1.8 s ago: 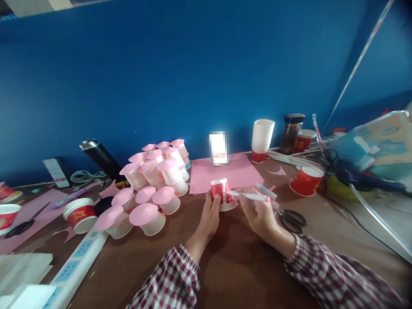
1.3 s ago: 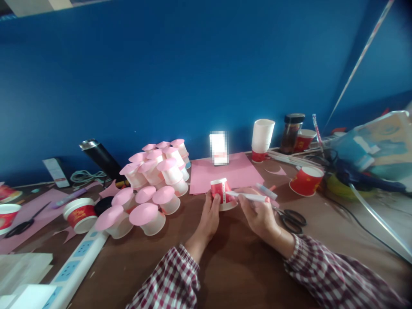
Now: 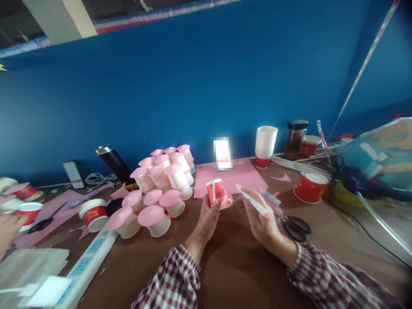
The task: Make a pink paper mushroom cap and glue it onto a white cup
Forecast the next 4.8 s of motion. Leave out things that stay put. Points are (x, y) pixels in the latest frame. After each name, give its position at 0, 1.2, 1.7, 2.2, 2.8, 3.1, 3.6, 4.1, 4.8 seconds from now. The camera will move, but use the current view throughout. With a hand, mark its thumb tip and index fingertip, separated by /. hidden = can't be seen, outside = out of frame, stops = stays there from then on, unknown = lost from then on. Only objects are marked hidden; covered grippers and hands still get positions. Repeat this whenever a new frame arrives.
white marker with pink end: (252, 201) (247, 208) (245, 210) (241, 205) (237, 195) (236, 197) (239, 198) (248, 208) (246, 207)
left hand: (218, 198)/(218, 191) (228, 214)/(224, 200) (231, 216)/(225, 202) (226, 209)/(224, 199) (224, 201)/(223, 195) (224, 202)/(221, 199) (220, 197)/(220, 194) (218, 198)/(219, 196) (220, 200)/(219, 195)
right hand: (248, 200)/(242, 191) (239, 213)/(237, 201) (240, 213)/(236, 203) (236, 213)/(232, 198) (231, 204)/(229, 187) (230, 204)/(228, 192) (234, 201)/(230, 191) (239, 207)/(232, 203) (237, 206)/(232, 205)

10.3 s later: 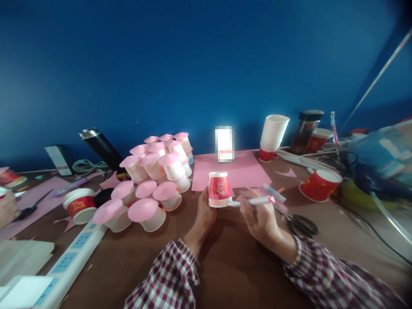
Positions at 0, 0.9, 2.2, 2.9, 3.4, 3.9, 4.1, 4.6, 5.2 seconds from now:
white marker with pink end: (252, 202) (254, 200) (256, 196) (248, 200) (242, 203) (249, 202) stops
left hand: (220, 194)/(222, 191) (223, 193)/(223, 193) (224, 191)/(225, 191) (226, 194)/(224, 195) (216, 200)/(214, 181) (212, 197)/(210, 182) (214, 196)/(212, 182) (216, 196)/(213, 183) (218, 196)/(215, 184)
right hand: (243, 200)/(240, 203) (244, 198)/(240, 201) (251, 192)/(246, 202) (239, 201)/(238, 199) (236, 203)/(232, 202) unknown

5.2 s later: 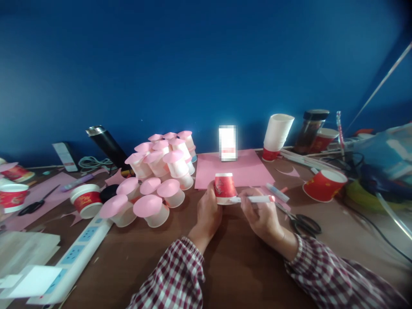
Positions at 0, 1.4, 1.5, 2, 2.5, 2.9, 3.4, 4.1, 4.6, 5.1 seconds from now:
white marker with pink end: (253, 199) (253, 197) (254, 196) (253, 196) (255, 194) (255, 194) (256, 193) (258, 191) stops
right hand: (244, 197)/(241, 198) (245, 195)/(242, 198) (246, 194)/(243, 198) (245, 194)/(242, 198) (247, 191)/(245, 197) (247, 192)/(245, 198) (250, 190)/(246, 196) (253, 188)/(249, 195) stops

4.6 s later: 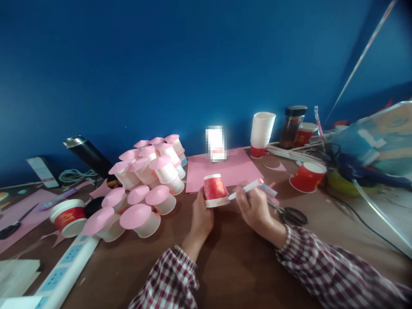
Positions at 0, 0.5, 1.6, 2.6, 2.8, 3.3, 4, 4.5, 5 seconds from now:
white marker with pink end: (246, 189) (247, 189) (239, 195) (243, 203) (244, 194) (239, 198) (240, 195) stops
left hand: (212, 196)/(213, 187) (213, 196)/(214, 188) (215, 195)/(215, 189) (209, 197)/(204, 180) (212, 196)/(205, 178) stops
right hand: (239, 187)/(238, 195) (240, 187)/(239, 194) (229, 200)/(229, 193) (232, 202)/(227, 199) (233, 196)/(229, 198) (229, 201)/(224, 200) (229, 197)/(225, 199) (230, 196)/(227, 199) (229, 196)/(229, 203)

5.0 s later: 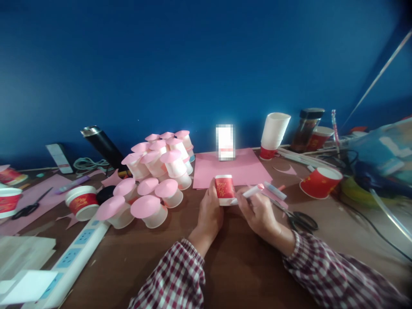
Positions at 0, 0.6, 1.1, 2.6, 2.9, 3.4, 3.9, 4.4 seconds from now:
white marker with pink end: (248, 193) (252, 191) (251, 190) (251, 189) (254, 187) (254, 186) (256, 186) (264, 186)
right hand: (239, 195)/(238, 202) (241, 191)/(240, 196) (244, 190)/(241, 198) (244, 190)/(243, 199) (247, 188)/(246, 197) (246, 187)/(250, 200) (248, 186)/(248, 198) (254, 184)/(248, 186)

